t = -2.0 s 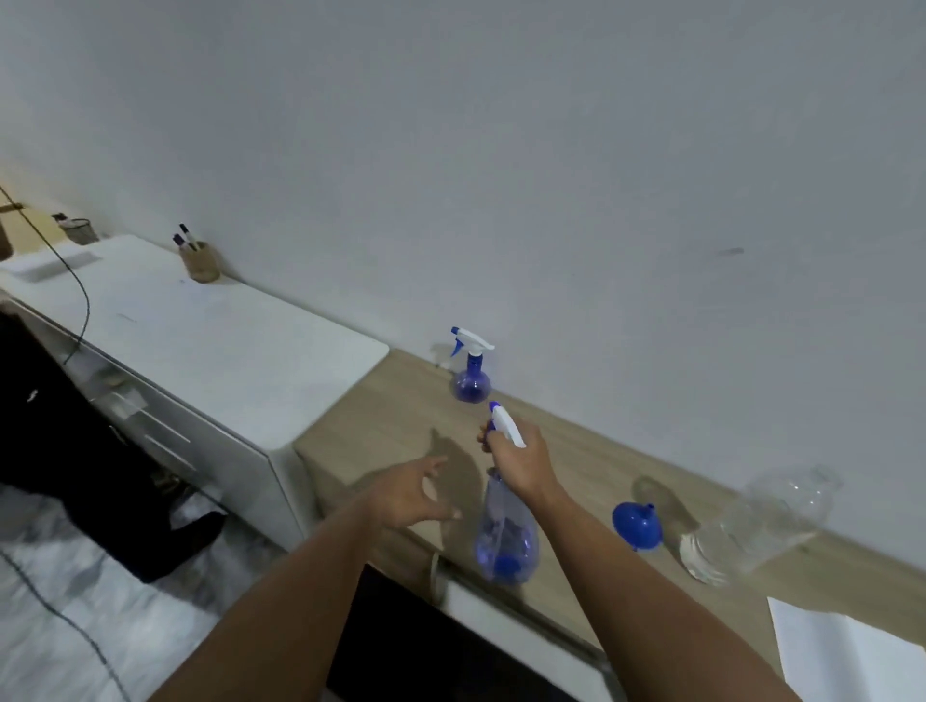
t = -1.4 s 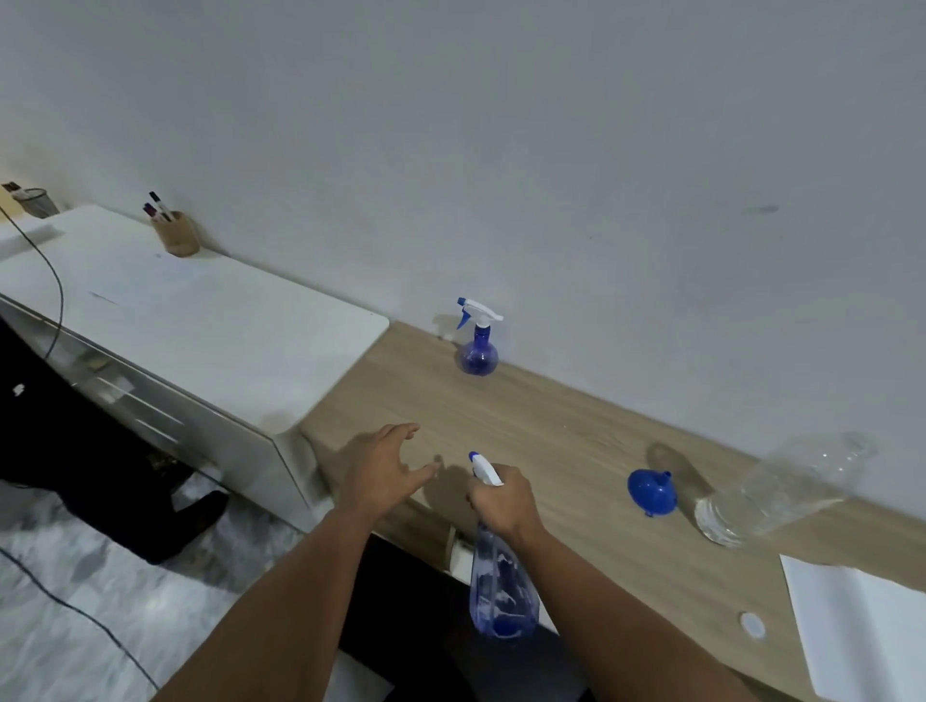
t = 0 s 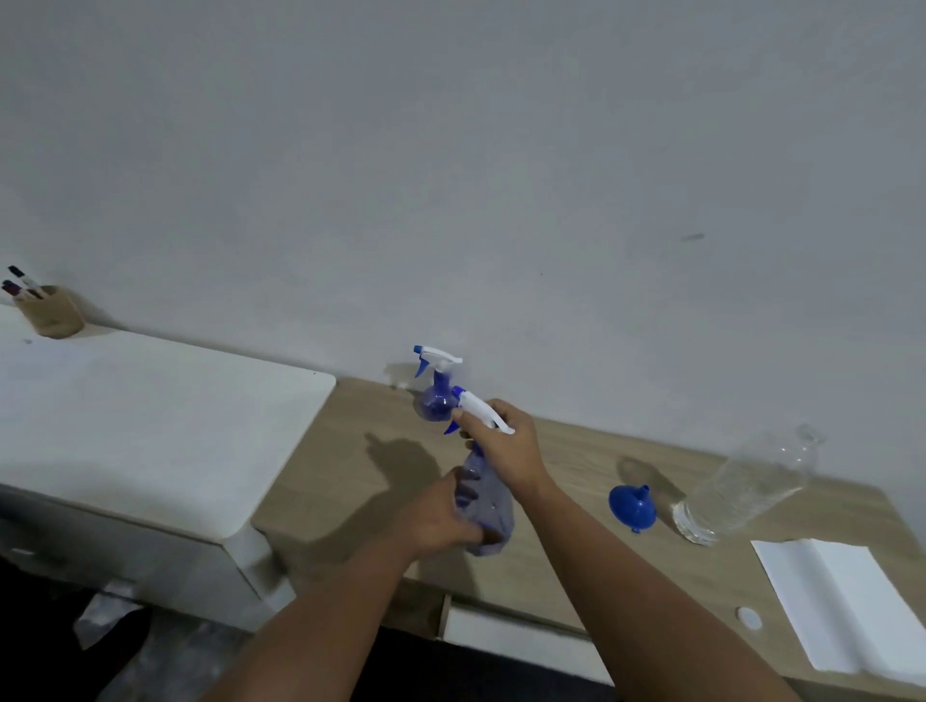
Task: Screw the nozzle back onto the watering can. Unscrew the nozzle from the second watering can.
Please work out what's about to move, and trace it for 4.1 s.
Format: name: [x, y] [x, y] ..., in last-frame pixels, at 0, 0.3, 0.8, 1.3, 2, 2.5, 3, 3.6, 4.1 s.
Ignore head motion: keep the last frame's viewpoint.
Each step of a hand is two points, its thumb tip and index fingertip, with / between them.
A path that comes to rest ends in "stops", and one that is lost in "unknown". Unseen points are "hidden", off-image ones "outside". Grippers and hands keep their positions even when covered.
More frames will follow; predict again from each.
large pear-shaped blue spray bottle: [483, 489] [489, 421] [499, 395] stops
small round blue spray bottle: [435, 401] [435, 401] [435, 401] [440, 397] [433, 404] [499, 476] [629, 579] [629, 576] [619, 574]
white and blue trigger nozzle: [437, 358] [437, 358] [437, 358] [438, 356] [429, 368] [513, 434] [658, 541] stops
left hand: [497, 543]/[480, 489] [511, 454]/[480, 414] [496, 405]/[483, 386] [468, 415]/[456, 405] [425, 394]/[430, 398] [515, 474]/[522, 473] [633, 582]/[637, 578] [636, 579]/[634, 569] [637, 575]/[629, 563]
right hand: [456, 418]/[468, 425] [476, 396]/[490, 395] [493, 371]/[502, 371] [496, 391]/[506, 388] [430, 385]/[433, 384] [505, 469]/[508, 453] [640, 559]/[647, 551] [644, 555]/[649, 542] [645, 556]/[641, 543]

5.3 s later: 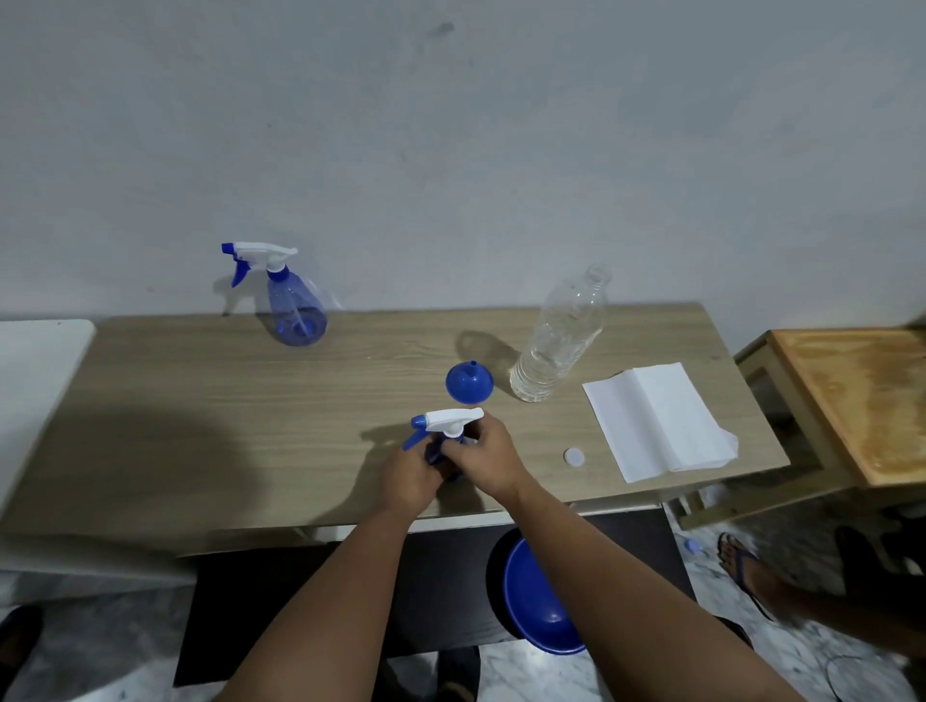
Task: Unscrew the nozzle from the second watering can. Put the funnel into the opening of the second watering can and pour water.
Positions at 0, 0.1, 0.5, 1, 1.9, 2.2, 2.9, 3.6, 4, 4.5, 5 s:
small round blue spray bottle: [443, 459] [443, 459] [449, 451] [446, 452] [444, 450] [444, 449] [443, 449] [449, 453] [447, 463] [447, 468] [446, 431]
white and blue trigger nozzle: [447, 423] [449, 423] [487, 317] [495, 437] stops
blue plastic funnel: [469, 382] [469, 382] [469, 382] [469, 382] [461, 380] [456, 393] [463, 382] [446, 396] [447, 415] [443, 421] [439, 389]
left hand: [443, 464]/[444, 458] [440, 463]/[440, 459] [466, 466]/[455, 450] [458, 466]/[442, 437] [455, 460]/[436, 427] [459, 462]/[436, 429] [456, 465]/[443, 440] [457, 463]/[444, 460] [462, 464]/[452, 456] [448, 454]/[451, 455] [468, 457]/[445, 434]
right hand: [446, 451]/[444, 427] [439, 447]/[448, 421] [485, 344]/[481, 342] [504, 447]/[513, 449] [461, 390]/[476, 359] [453, 407]/[474, 370] [450, 379]/[472, 365] [443, 420]/[465, 385] [443, 455]/[471, 418] [429, 464]/[455, 394] [519, 410]/[523, 408]

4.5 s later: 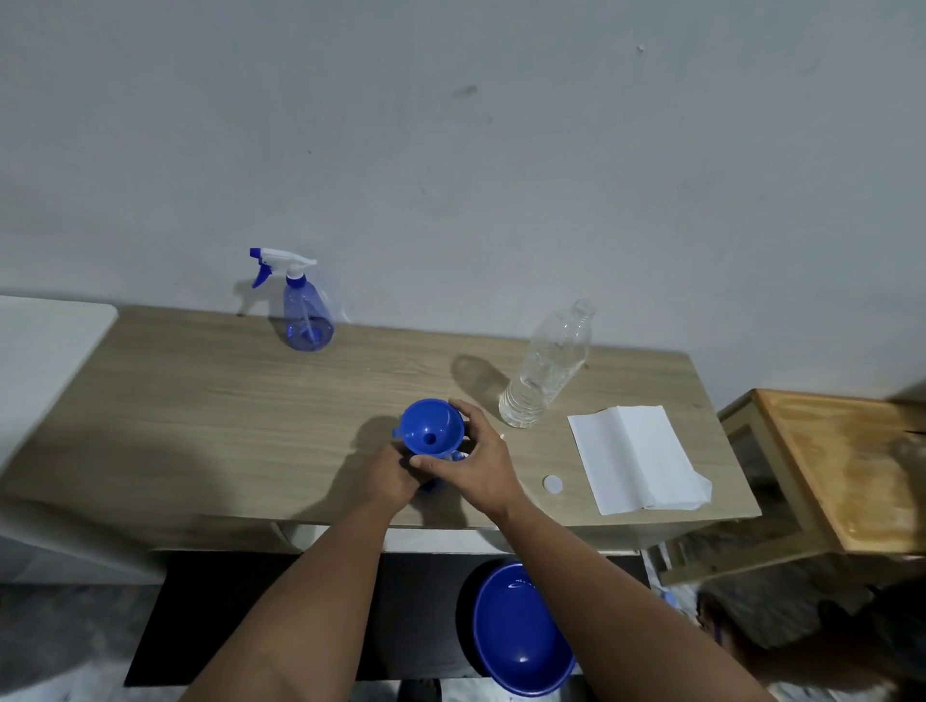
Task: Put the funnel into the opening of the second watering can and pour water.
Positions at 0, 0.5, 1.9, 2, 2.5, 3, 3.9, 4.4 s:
small round blue spray bottle: [430, 475] [433, 440] [439, 443] [439, 444] [431, 454] stops
blue plastic funnel: [431, 428] [433, 402] [443, 402] [442, 402] [435, 408] stops
clear plastic water bottle: [547, 365] [547, 365] [556, 369] [559, 369] [540, 391] [533, 460] [548, 506] [550, 505]
left hand: [432, 462]/[435, 463] [451, 467]/[432, 444] [463, 443]/[418, 376] [459, 442]/[416, 377] [452, 442]/[411, 377] [451, 438]/[425, 391] stops
right hand: [413, 465]/[445, 404] [503, 427]/[507, 426] [538, 359]/[567, 349] [543, 358]/[570, 350] [529, 367]/[531, 338] [493, 422]/[501, 408] [492, 466]/[500, 459] [493, 466]/[498, 458]

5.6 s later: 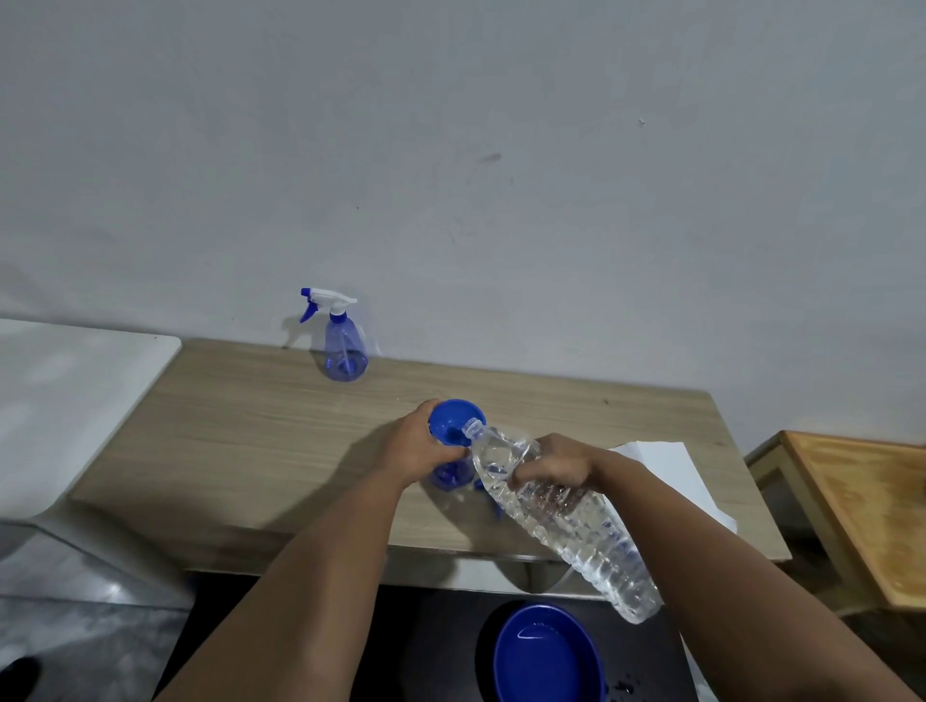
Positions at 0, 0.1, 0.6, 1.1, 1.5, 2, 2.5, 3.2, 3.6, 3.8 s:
clear plastic water bottle: [564, 521] [564, 521] [566, 523] [566, 522] [567, 480] [588, 390] [573, 397] stops
left hand: [472, 456]/[452, 408] [474, 456]/[454, 408] [470, 455]/[452, 409] [471, 455]/[455, 409] [471, 456]/[452, 408] [467, 457]/[454, 410] [468, 457]/[452, 408] [462, 458]/[433, 395] [448, 477]/[438, 433] [454, 477]/[446, 456]
right hand: [510, 483]/[521, 485] [511, 482]/[523, 484] [513, 483]/[522, 485] [512, 483]/[522, 485] [540, 446]/[542, 429] [577, 380]/[600, 358] [549, 392]/[593, 368] [542, 467]/[554, 466] [471, 393]/[484, 398] [430, 447]/[447, 394]

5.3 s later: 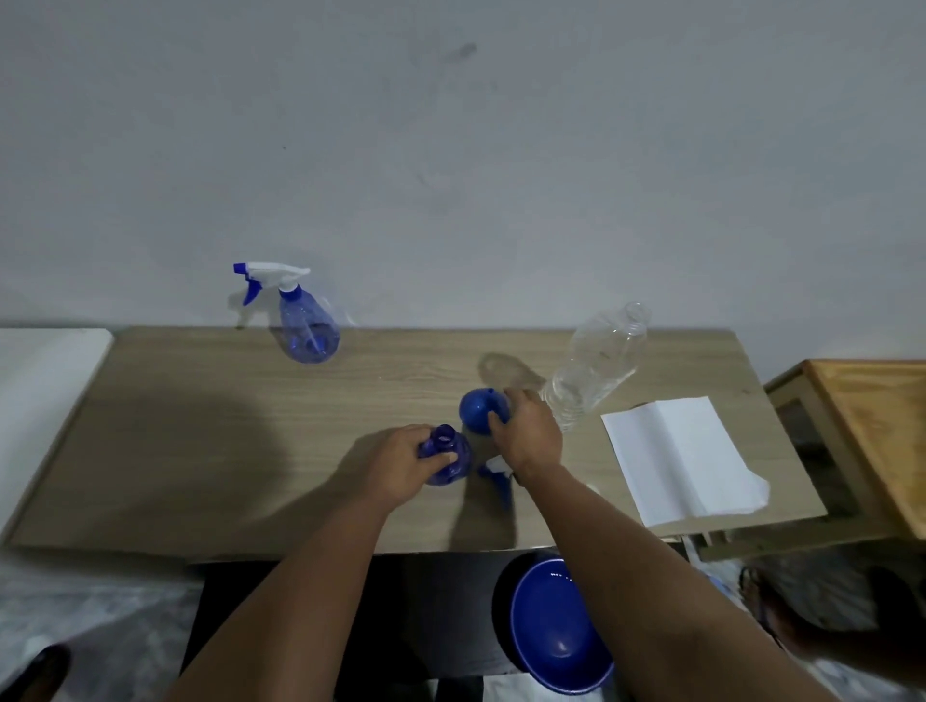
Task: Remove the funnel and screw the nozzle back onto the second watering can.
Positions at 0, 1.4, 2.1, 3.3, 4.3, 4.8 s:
small round blue spray bottle: [444, 454] [451, 464] [450, 466] [450, 475] stops
white and blue trigger nozzle: [498, 470] [511, 468] [484, 312] [449, 423] stops
left hand: [453, 457]/[448, 447] [452, 473]/[454, 458] [453, 476]/[459, 459] [447, 471]/[448, 459] [437, 475]/[446, 463] [446, 472]/[447, 463]
right hand: [493, 414]/[503, 400] [517, 487]/[548, 468] [483, 347]/[478, 359] [441, 457]/[449, 443] [449, 464]/[455, 447] [429, 463]/[450, 433]

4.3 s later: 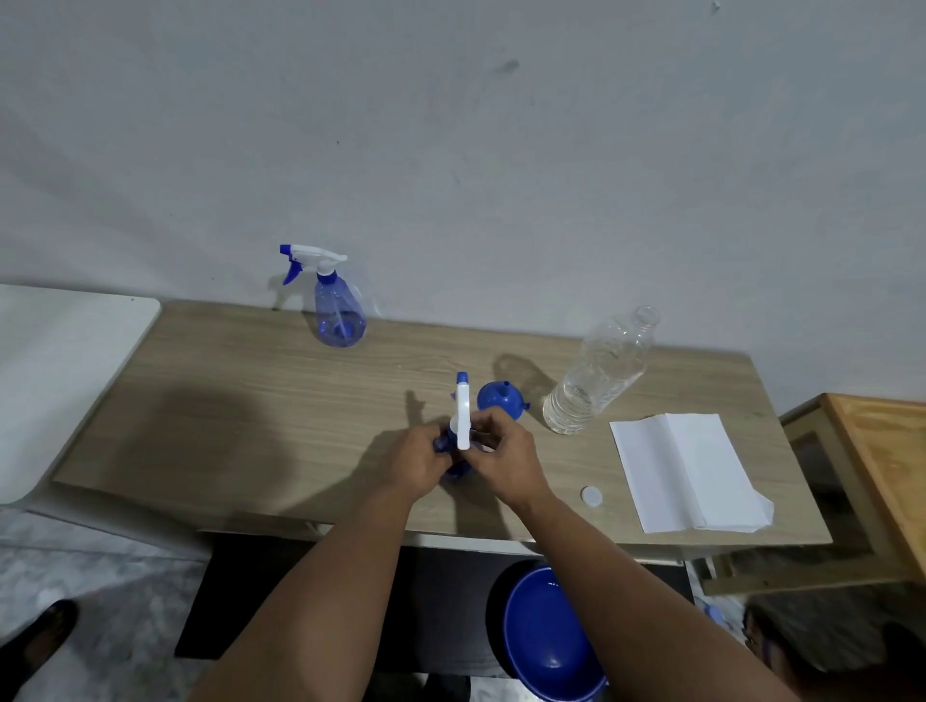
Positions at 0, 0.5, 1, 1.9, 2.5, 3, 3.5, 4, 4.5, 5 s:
small round blue spray bottle: [454, 460] [453, 462] [456, 460] [460, 559] [395, 624] [402, 625] [390, 592] [269, 416] [250, 352] [276, 319]
white and blue trigger nozzle: [462, 412] [462, 410] [463, 411] [446, 455] [329, 512] [336, 513] [328, 487] [233, 332] [247, 317] [273, 281]
left hand: [446, 458]/[456, 448] [455, 455]/[457, 448] [452, 457]/[453, 445] [388, 520]/[384, 491] [272, 531]/[233, 491] [270, 531]/[234, 486] [278, 533]/[246, 488] [289, 444]/[273, 406] [262, 353]/[259, 345] [261, 321]/[267, 316]
right hand: [459, 446]/[466, 431] [440, 443]/[463, 418] [456, 442]/[456, 428] [435, 472]/[422, 469] [302, 527]/[343, 546] [310, 530]/[355, 550] [296, 499]/[330, 506] [187, 341]/[227, 347] [240, 333]/[245, 327] [274, 311]/[280, 306]

